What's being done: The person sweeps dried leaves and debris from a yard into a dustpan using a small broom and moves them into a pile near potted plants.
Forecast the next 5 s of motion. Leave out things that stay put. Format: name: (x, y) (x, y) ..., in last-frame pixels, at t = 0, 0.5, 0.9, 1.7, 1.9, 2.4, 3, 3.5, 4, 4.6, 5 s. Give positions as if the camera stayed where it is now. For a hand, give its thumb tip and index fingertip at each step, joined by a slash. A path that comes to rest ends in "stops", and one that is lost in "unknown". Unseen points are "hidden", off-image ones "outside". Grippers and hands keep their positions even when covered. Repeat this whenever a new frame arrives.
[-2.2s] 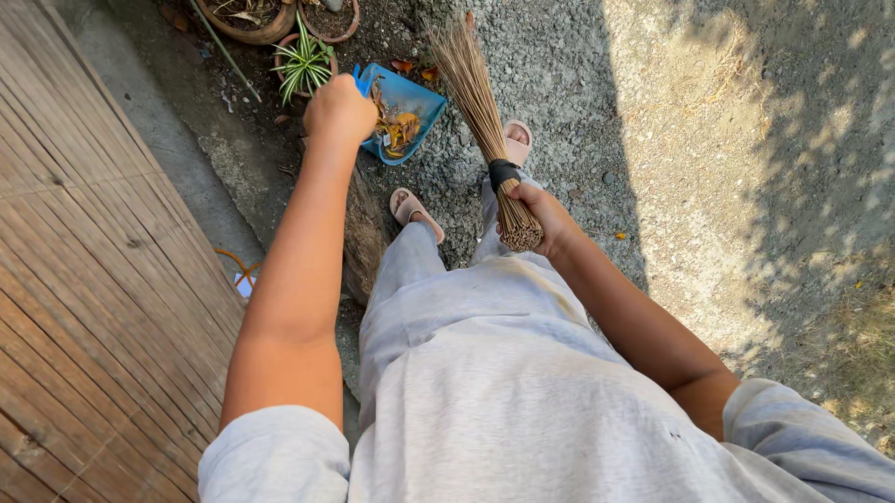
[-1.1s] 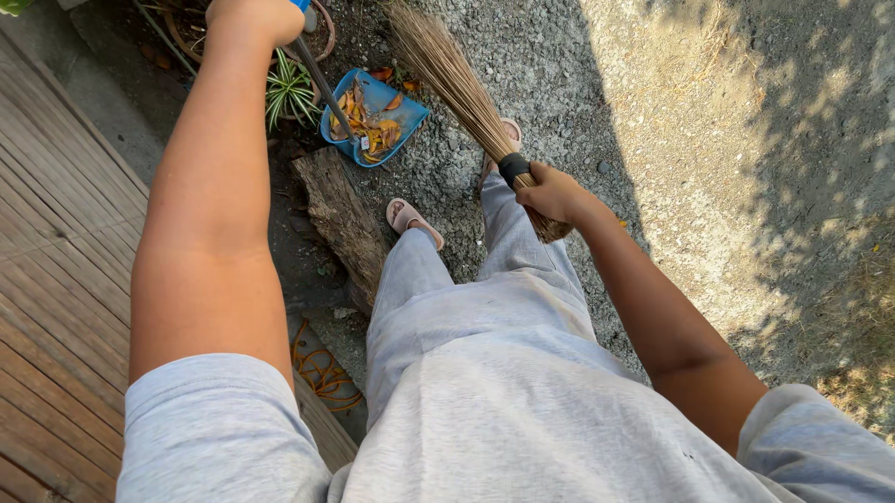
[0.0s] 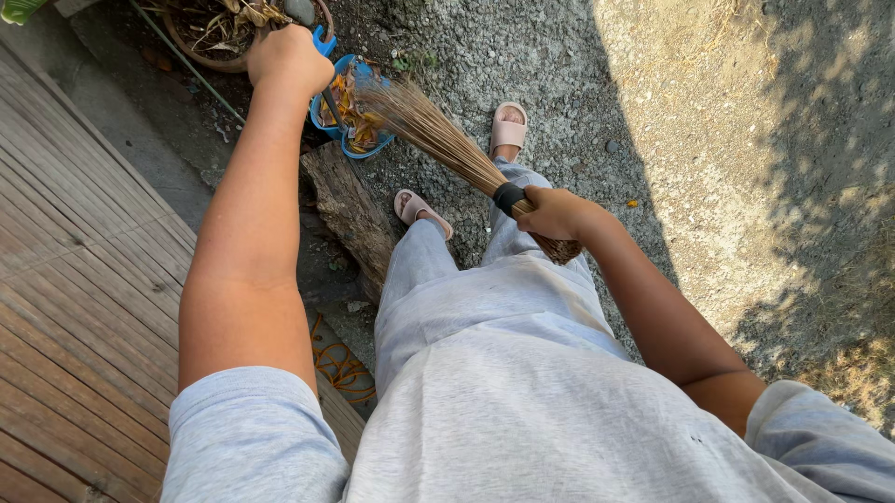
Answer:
stick broom with black band: (461, 156) (437, 123) (522, 127) (844, 130) (888, 171) (861, 204) (877, 257) outside outside outside outside
blue long-handled dustpan: (350, 109) (369, 101) (416, 84) (800, 42) (851, 79) (881, 141) outside outside outside outside outside
pile of dried leaves: (351, 115) (367, 105) (406, 89) (789, 44) (842, 78) (876, 135) outside outside outside outside outside
left hand: (306, 65)/(304, 59) (320, 70)/(312, 61) (336, 141)/(321, 132) (656, 44)/(654, 3) (733, 29)/outside (865, 21)/outside outside outside outside outside outside
right hand: (517, 223)/(524, 205) (464, 179)/(478, 173) (572, 215)/(573, 189) (796, 200)/(771, 202) (823, 224)/(797, 223) (809, 226)/(791, 222) (826, 266)/(800, 255) (894, 355)/(874, 344) outside outside outside

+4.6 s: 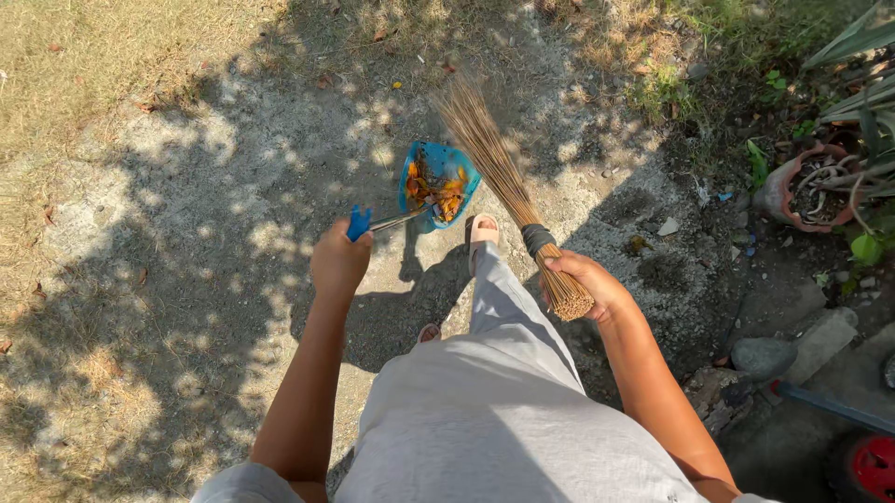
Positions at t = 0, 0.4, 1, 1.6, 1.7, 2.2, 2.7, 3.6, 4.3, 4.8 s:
stick broom with black band: (512, 193) (481, 45) (392, 15) outside (426, 4) (423, 12) (407, 2) (264, 9) outside outside
blue long-handled dustpan: (438, 184) (384, 64) outside outside outside outside outside outside outside outside
pile of dried leaves: (435, 190) (380, 76) outside outside outside outside outside (173, 10) outside outside
left hand: (366, 228)/(352, 217) (327, 135)/(309, 131) (199, 2)/(189, 6) outside outside (238, 6)/outside (247, 6)/outside outside outside outside
right hand: (549, 260)/(545, 262) (531, 99)/(530, 107) (464, 64)/(466, 49) (455, 54)/(474, 35) (443, 53)/(466, 48) (427, 41)/(440, 53) (457, 22)/(463, 31) (317, 17)/(330, 18) outside outside

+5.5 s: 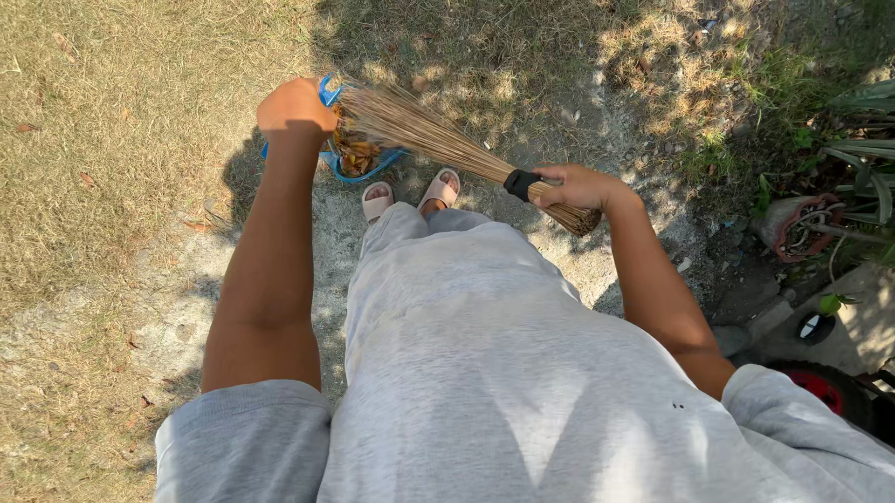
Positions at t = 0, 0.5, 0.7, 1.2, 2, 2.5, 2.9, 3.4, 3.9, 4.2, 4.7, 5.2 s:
stick broom with black band: (464, 154) (434, 152) (439, 170) (446, 124) (610, 113) (746, 107) (825, 55) outside outside outside outside outside
blue long-handled dustpan: (359, 140) (349, 131) (338, 135) (344, 133) (495, 37) outside outside outside outside outside outside outside
pile of dried leaves: (357, 152) (344, 151) (334, 163) (338, 144) (482, 43) outside outside outside outside outside outside outside
left hand: (319, 116)/(314, 98) (318, 112)/(314, 104) (308, 115)/(303, 104) (306, 128)/(300, 120) (414, 43)/(410, 24) outside outside outside outside outside outside outside
right hand: (540, 207)/(533, 171) (477, 195)/(479, 185) (509, 216)/(508, 183) (469, 185)/(478, 183) (605, 195)/(594, 195) (719, 168)/(696, 167) (797, 99)/(767, 96) outside outside outside outside outside

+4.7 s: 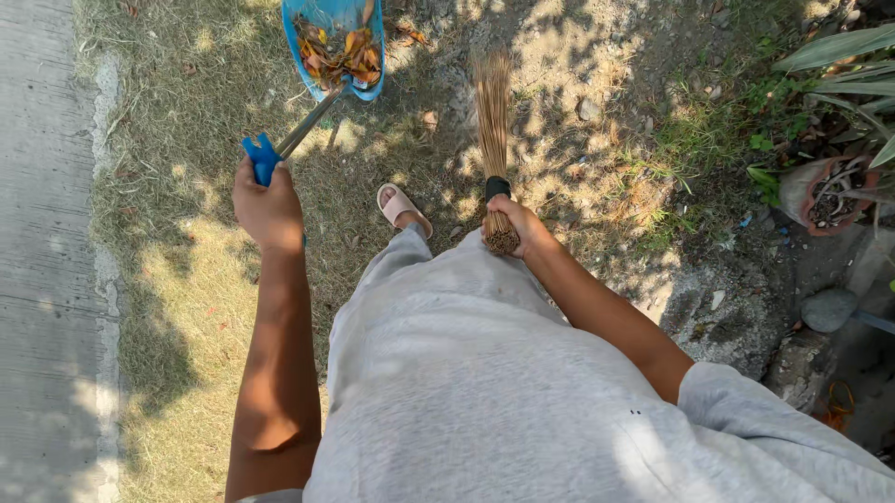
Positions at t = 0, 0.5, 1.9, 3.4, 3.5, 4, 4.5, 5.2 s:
stick broom with black band: (495, 154) (450, 147) (445, 14) (468, 17) (488, 10) outside outside outside
blue long-handled dustpan: (336, 45) (289, 56) outside outside outside outside outside outside
pile of dried leaves: (338, 57) (290, 69) outside outside outside outside outside outside
left hand: (278, 163)/(257, 154) (237, 165)/(208, 150) (246, 92)/(221, 85) outside outside outside outside outside
right hand: (489, 206)/(490, 209) (444, 183)/(444, 188) (433, 69)/(428, 76) (484, 51)/(473, 63) (498, 42)/(489, 54) outside/(506, 8) (604, 5)/(586, 26) (535, 3)/(541, 30)

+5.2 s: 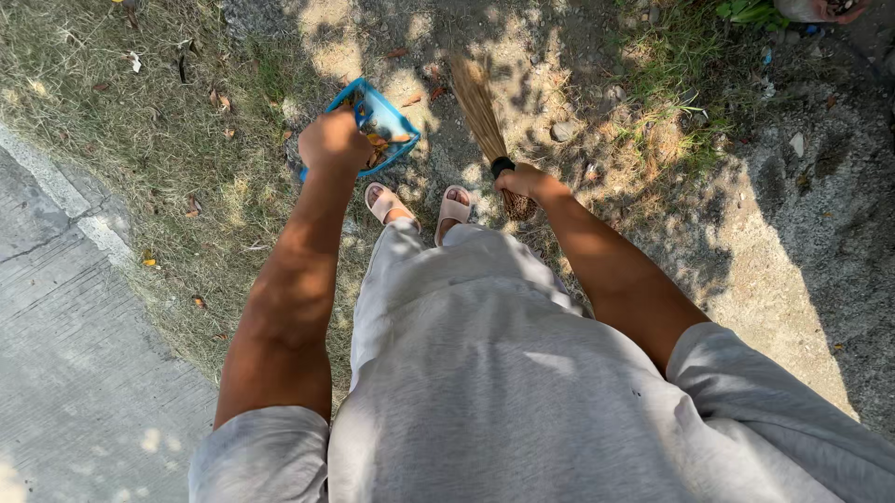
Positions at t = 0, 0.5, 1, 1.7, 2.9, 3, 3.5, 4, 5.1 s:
stick broom with black band: (489, 137) (478, 111) (447, 117) (466, 69) outside outside outside outside outside
blue long-handled dustpan: (375, 129) (372, 117) (369, 121) (351, 111) outside outside outside outside outside
pile of dried leaves: (373, 142) (372, 125) (360, 127) (352, 120) outside outside outside outside outside
left hand: (357, 140)/(349, 127) (357, 85)/(358, 76) (353, 89)/(343, 79) (327, 127)/(326, 115) outside outside outside outside outside
right hand: (497, 185)/(511, 186) (514, 169)/(522, 161) (492, 163)/(498, 154) (501, 128)/(502, 144) outside outside outside outside outside

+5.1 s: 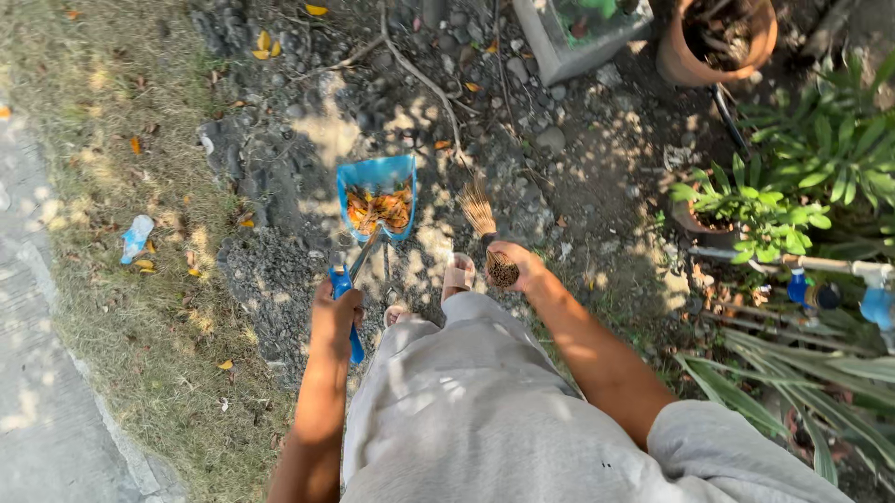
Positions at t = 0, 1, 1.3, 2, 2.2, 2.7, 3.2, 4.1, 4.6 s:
stick broom with black band: (485, 231) (278, 163) (186, 236) (168, 227) (202, 165) (191, 128) (153, 53) outside outside
blue long-handled dustpan: (378, 197) (249, 216) (197, 224) (165, 264) (172, 236) (160, 166) (132, 70) outside outside
pile of dried leaves: (378, 208) (253, 226) (195, 256) (168, 267) (178, 244) (165, 173) (132, 82) outside outside
left hand: (359, 291)/(352, 285) (275, 294)/(270, 281) (244, 303)/(242, 293) (216, 317)/(211, 306) (216, 315)/(211, 305) (197, 250)/(190, 243) (162, 159)/(160, 159) (100, 88)/(102, 91) (56, 73)/(67, 74)
right hand: (491, 244)/(489, 251) (314, 183)/(319, 193) (215, 235)/(225, 242) (191, 227)/(201, 234) (217, 180)/(226, 191) (215, 134)/(222, 145) (181, 87)/(187, 96) (190, 2)/(199, 16) outside/(180, 1)

